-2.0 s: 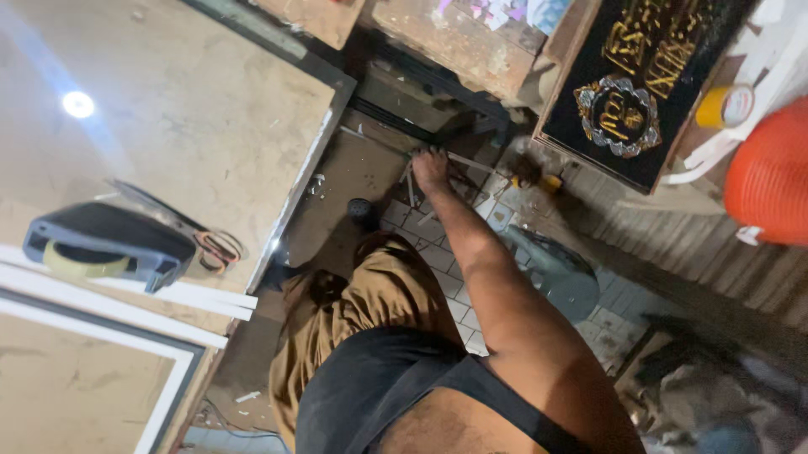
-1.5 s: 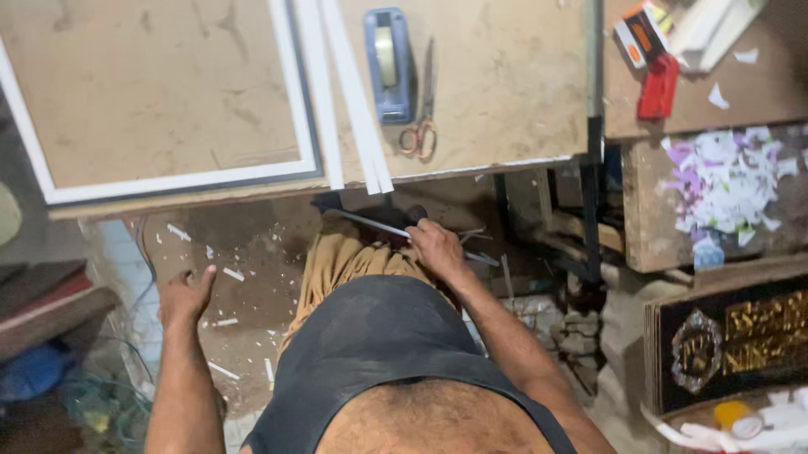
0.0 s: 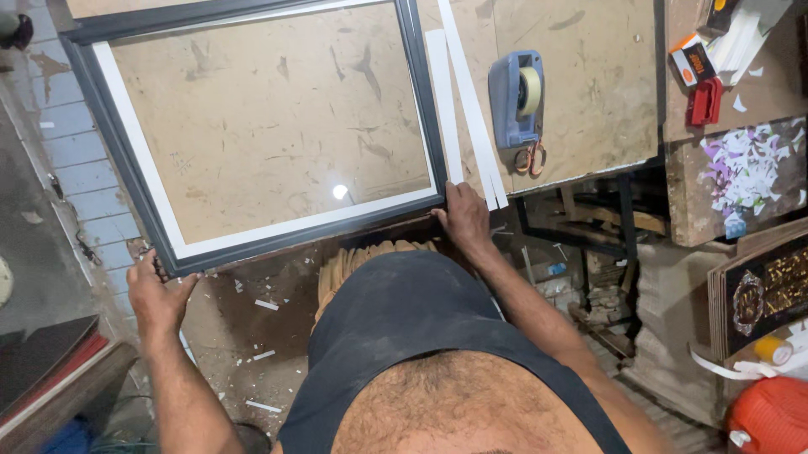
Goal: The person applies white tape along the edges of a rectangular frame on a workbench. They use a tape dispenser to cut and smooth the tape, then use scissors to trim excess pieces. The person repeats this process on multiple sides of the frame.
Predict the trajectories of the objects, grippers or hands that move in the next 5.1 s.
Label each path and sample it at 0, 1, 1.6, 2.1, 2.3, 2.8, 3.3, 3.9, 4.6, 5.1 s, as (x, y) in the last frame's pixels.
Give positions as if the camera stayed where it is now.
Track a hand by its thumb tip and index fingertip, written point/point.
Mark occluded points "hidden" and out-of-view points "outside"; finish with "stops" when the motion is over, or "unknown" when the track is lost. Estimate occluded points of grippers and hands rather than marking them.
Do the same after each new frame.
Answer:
clear glass pane: (593, 69) (593, 69) (581, 87) (595, 96) (601, 99) (594, 102) (593, 114) (610, 112) (622, 113) (678, 108)
dark rectangular picture frame: (265, 126) (312, 119) stops
left hand: (201, 277)/(155, 249) (228, 296)/(173, 301) (389, 304)/(359, 289) (467, 265)/(453, 249) (551, 227)/(552, 206) (560, 176)/(574, 158) (561, 178)/(571, 154) (568, 217)/(540, 199) (578, 208)/(548, 197) (610, 196)/(602, 192)
right hand: (434, 211)/(448, 183) (531, 194)/(549, 188) (577, 180)/(571, 184) (597, 182)/(586, 185) (624, 177)/(616, 181) (659, 171)/(653, 172) (668, 183)/(688, 180) (679, 177)/(688, 176) (722, 162)/(717, 167) outside

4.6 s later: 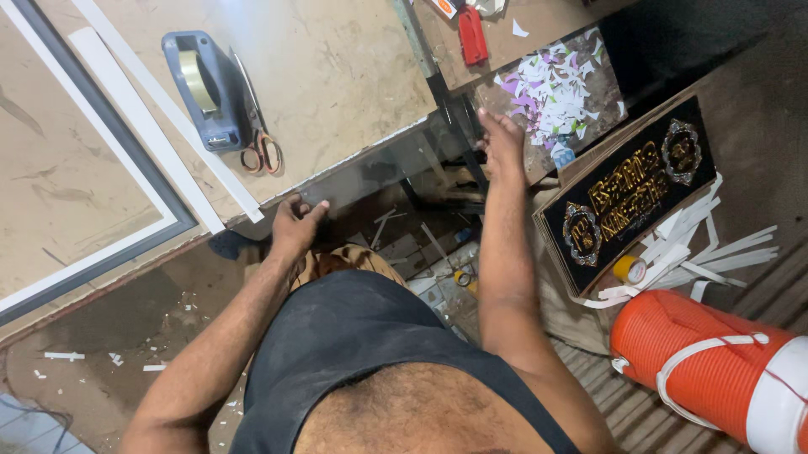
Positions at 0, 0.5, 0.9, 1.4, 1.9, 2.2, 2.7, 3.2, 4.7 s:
clear glass pane: (341, 82) (337, 70) (369, 33) (27, 200) outside outside outside outside outside
dark rectangular picture frame: (38, 170) (38, 170) (38, 170) (38, 170) (38, 170) (38, 170) (38, 170) (38, 170) (17, 186)
left hand: (325, 203)/(301, 196) (331, 186)/(333, 181) (327, 183)/(324, 159) outside outside outside outside outside outside
right hand: (484, 111)/(485, 117) (500, 80)/(554, 53) (575, 145)/(692, 69) (542, 240)/(531, 177) (114, 150)/(117, 127) (145, 166)/(147, 142) (170, 158)/(160, 138) (180, 160)/(168, 133) (200, 219)/(199, 190)

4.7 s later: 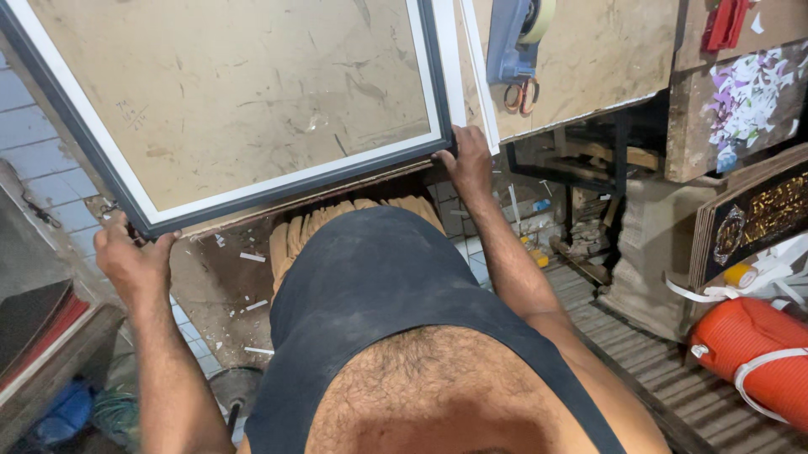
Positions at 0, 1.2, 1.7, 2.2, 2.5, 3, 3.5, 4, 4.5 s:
long white strip: (478, 57) (487, 69) (287, 195) (292, 140) (297, 175) (298, 177) (288, 179) stops
long white strip: hidden (476, 63) (476, 63) (476, 63) (476, 63) (476, 63) (482, 68) (474, 62) (464, 75)
left hand: (176, 236)/(133, 215) (176, 243)/(102, 220) (296, 207)/(291, 197) (158, 217)/(153, 206) (181, 237)/(164, 223) (179, 244)/(162, 233) (132, 249)/(115, 241) (187, 196)/(181, 183) (478, 124)/(470, 111)
right hand: (434, 155)/(451, 126) (512, 141)/(518, 139) (442, 160)/(442, 158) (439, 127)/(432, 120) (436, 146)/(437, 130) (440, 151)/(449, 134) (495, 146)/(500, 146) (504, 144)/(505, 146) (500, 174)/(508, 164)

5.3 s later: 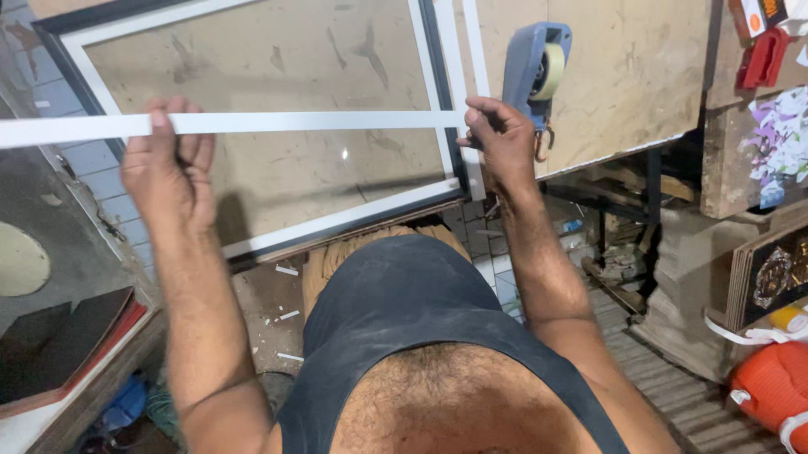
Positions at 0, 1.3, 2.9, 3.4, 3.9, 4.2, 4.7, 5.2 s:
long white strip: (240, 122) outside hidden hidden hidden hidden hidden hidden
left hand: (164, 115)/(163, 104) (76, 91)/(87, 89) (427, 107)/(408, 96) (424, 132)/(411, 96) (421, 131)/(412, 97) (422, 131)/(414, 95) (422, 132)/(414, 95) (429, 177)/(437, 153)
right hand: (469, 113)/(469, 101) (433, 1)/outside (433, 135)/(443, 121) (462, 189)/(461, 176) (454, 198)/(445, 182) stops

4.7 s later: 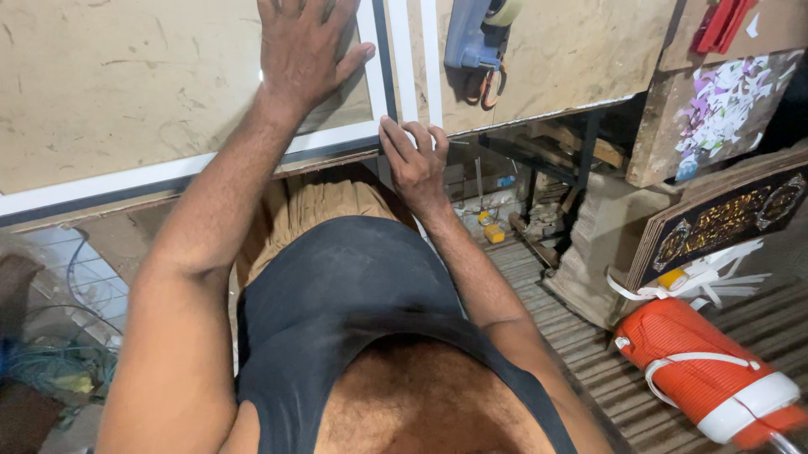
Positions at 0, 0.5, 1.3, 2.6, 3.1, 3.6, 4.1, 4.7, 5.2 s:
piece of clear tape: hidden hidden hidden hidden hidden (486, 65) (413, 122) (384, 124) (381, 125)
left hand: (356, 55)/outside (362, 117)/(372, 85) (364, 127)/(373, 95) (368, 129)/(374, 99) (368, 129)/(371, 100) (369, 128)/(373, 100) (366, 132)/(372, 104) (364, 136)/(370, 106) (363, 138)/(369, 108)
right hand: (391, 148)/(384, 129) (392, 144)/(385, 128) (392, 144)/(386, 129) (493, 52)/(489, 51) (506, 45)/(492, 49) (483, 68)/(481, 74) (423, 121)/(419, 121) (386, 122)/(408, 98) (382, 123)/(415, 109)

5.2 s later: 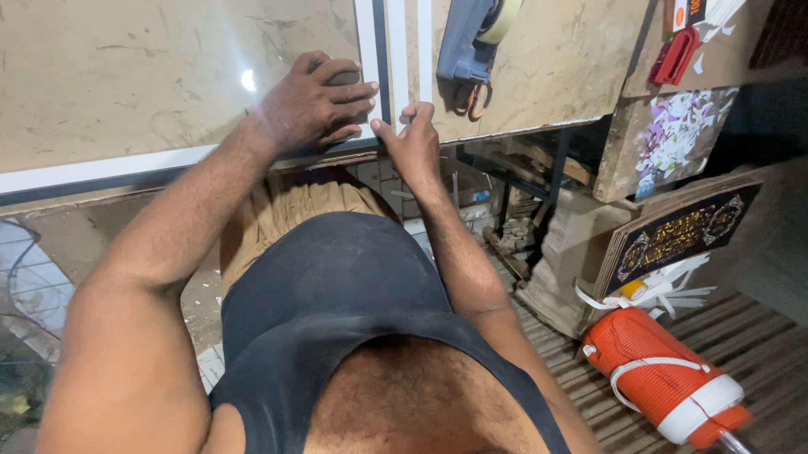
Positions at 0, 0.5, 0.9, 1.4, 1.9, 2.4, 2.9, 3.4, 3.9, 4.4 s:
piece of clear tape: hidden hidden hidden hidden (466, 74) (420, 94) outside outside hidden hidden
left hand: (360, 134)/(366, 106) (360, 135)/(366, 106) (359, 129)/(366, 103) (361, 121)/(364, 96) (369, 109)/(372, 78) (395, 81)/(394, 49) outside outside outside outside
right hand: (376, 123)/(409, 111) (365, 145)/(379, 117) (377, 139)/(402, 109) (478, 46)/(467, 55) (464, 77)/(456, 81) (426, 94)/(437, 87) outside outside outside outside

